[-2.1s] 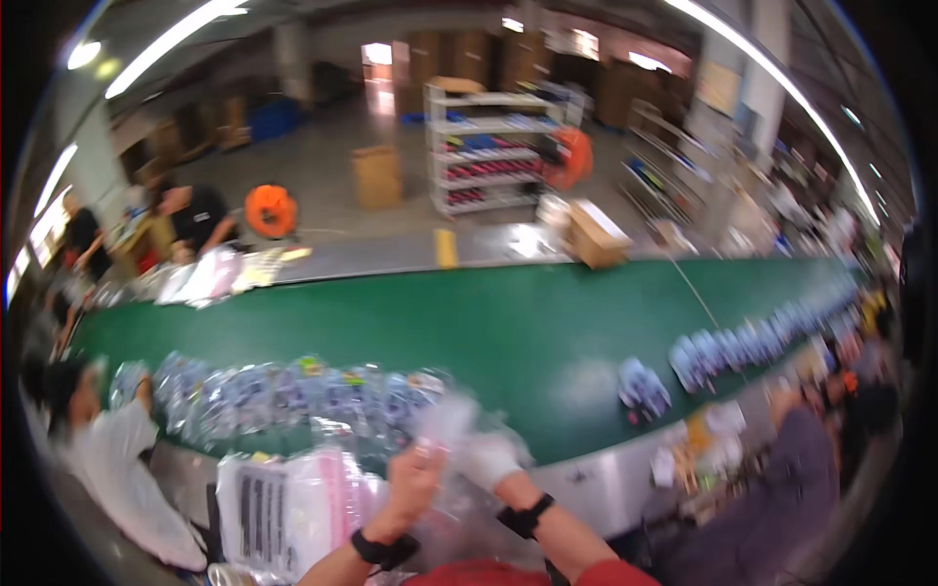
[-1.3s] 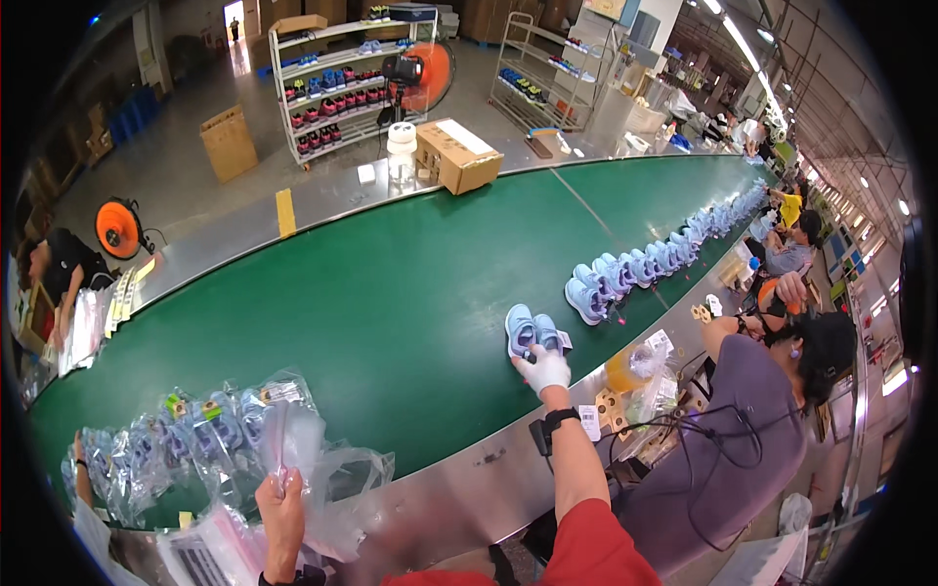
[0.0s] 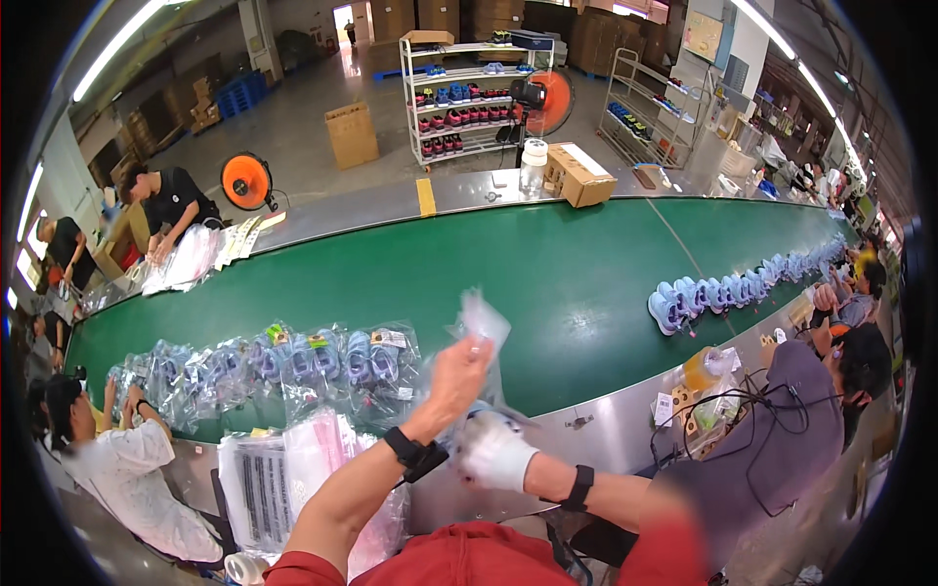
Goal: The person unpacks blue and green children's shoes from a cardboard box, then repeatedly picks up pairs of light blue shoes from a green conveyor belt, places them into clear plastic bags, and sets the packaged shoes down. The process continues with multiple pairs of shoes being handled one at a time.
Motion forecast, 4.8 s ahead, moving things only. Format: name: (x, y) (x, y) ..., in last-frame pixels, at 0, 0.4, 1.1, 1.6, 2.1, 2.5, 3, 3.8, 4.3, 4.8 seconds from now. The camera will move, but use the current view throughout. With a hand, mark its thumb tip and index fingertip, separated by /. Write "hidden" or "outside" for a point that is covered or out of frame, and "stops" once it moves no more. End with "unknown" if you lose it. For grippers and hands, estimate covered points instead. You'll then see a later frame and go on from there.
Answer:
pair of light blue shoes: (481, 435) (479, 399) (400, 343) stops
bunch of clear plastic bags: (469, 359) (477, 464) (442, 439) (409, 419) (228, 461) (308, 480) (312, 473) (316, 481) stops
clear plastic bag: (466, 410) (471, 395) (409, 359) stops
left hand: (495, 354)/(493, 362) (501, 468)/(502, 460) (447, 408)/(443, 416) (398, 412)/(410, 418) (228, 464)/(238, 487) (344, 477)/(343, 488) stops
right hand: (467, 471)/(474, 456) (478, 415)/(481, 401) (429, 425)/(430, 424) (535, 473)/(535, 475) (533, 466)/(538, 470) (532, 465)/(538, 471) (445, 428)/(443, 417) outside outside outside

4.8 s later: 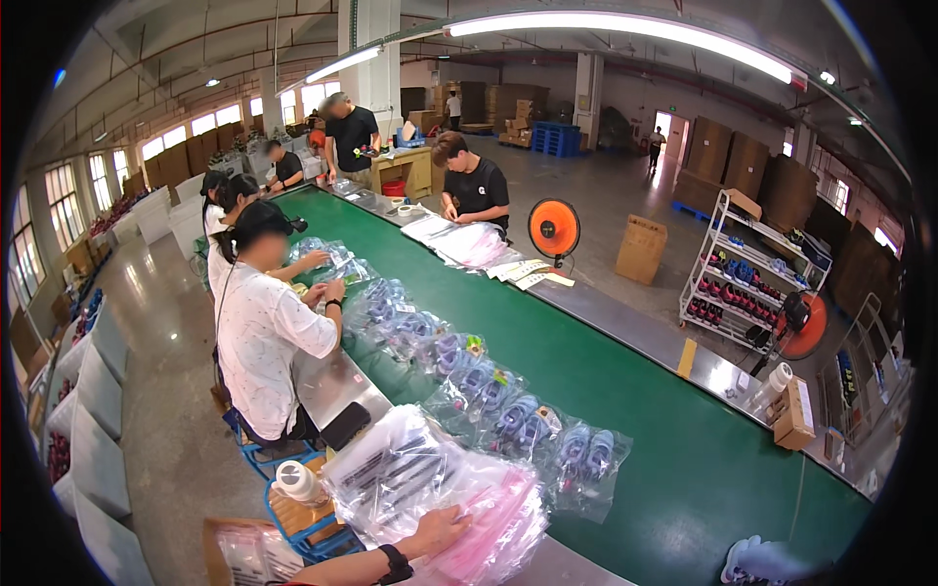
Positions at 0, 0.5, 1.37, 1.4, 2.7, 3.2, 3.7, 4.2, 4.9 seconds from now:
bunch of clear plastic bags: (440, 498) (438, 499) (435, 498) (435, 498) (592, 514) (616, 517) (631, 552) (577, 536) (571, 547)
left hand: (471, 519)/(454, 522) (468, 519)/(451, 522) (472, 517)/(456, 521) (471, 517)/(455, 521) (613, 492)/(611, 502) (673, 537)/(678, 528) (648, 568)/(653, 560) (595, 525)/(593, 523) (578, 534)/(567, 541)
right hand: outside outside outside outside (623, 528)/(616, 540) (651, 556)/(658, 544) (601, 550)/(605, 544) (573, 554)/(578, 552) (550, 582)/(556, 575)

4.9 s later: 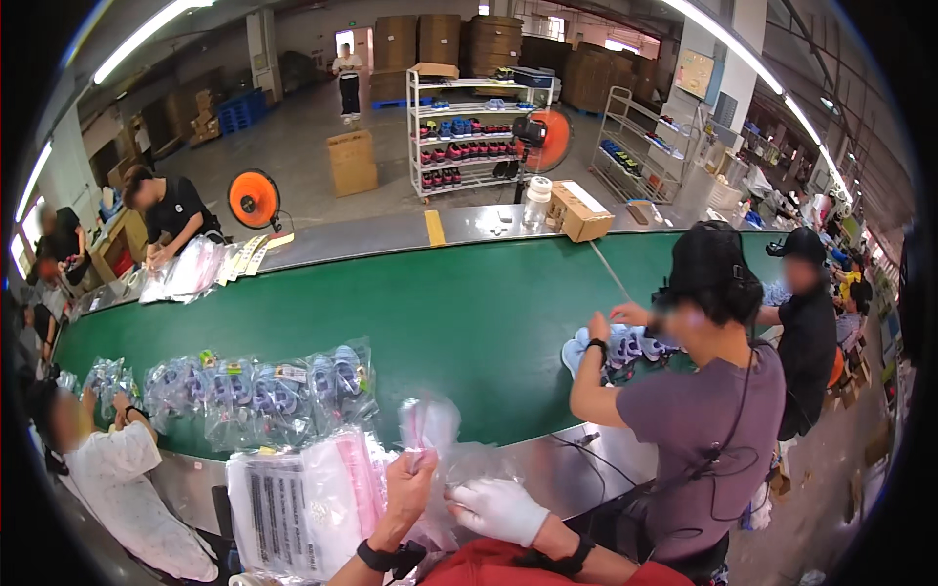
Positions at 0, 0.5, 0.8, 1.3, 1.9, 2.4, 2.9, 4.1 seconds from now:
pair of light blue shoes: (582, 353) (582, 353) (582, 353) (560, 363) (553, 357) (479, 413) (489, 392) (464, 353)
bunch of clear plastic bags: (440, 469) (432, 437) (423, 427) (448, 402) (456, 386) (474, 412) (439, 450) (485, 432)
clear plastic bag: hidden hidden hidden (471, 420) (477, 401) (454, 393) (476, 395) (458, 359)
left hand: (432, 456)/(432, 466) (427, 420)/(427, 423) (429, 420)/(427, 423) (437, 374)/(428, 389) (438, 373)/(440, 382) (521, 421)/(517, 422) (478, 441)/(480, 434) (459, 388)/(457, 400)
right hand: (457, 510)/(457, 499) (540, 401)/(531, 413) (544, 394)/(543, 403) (553, 405)/(561, 391) (564, 364)/(560, 370) (475, 459)/(472, 439) (472, 433)/(473, 415) (529, 413)/(538, 404)

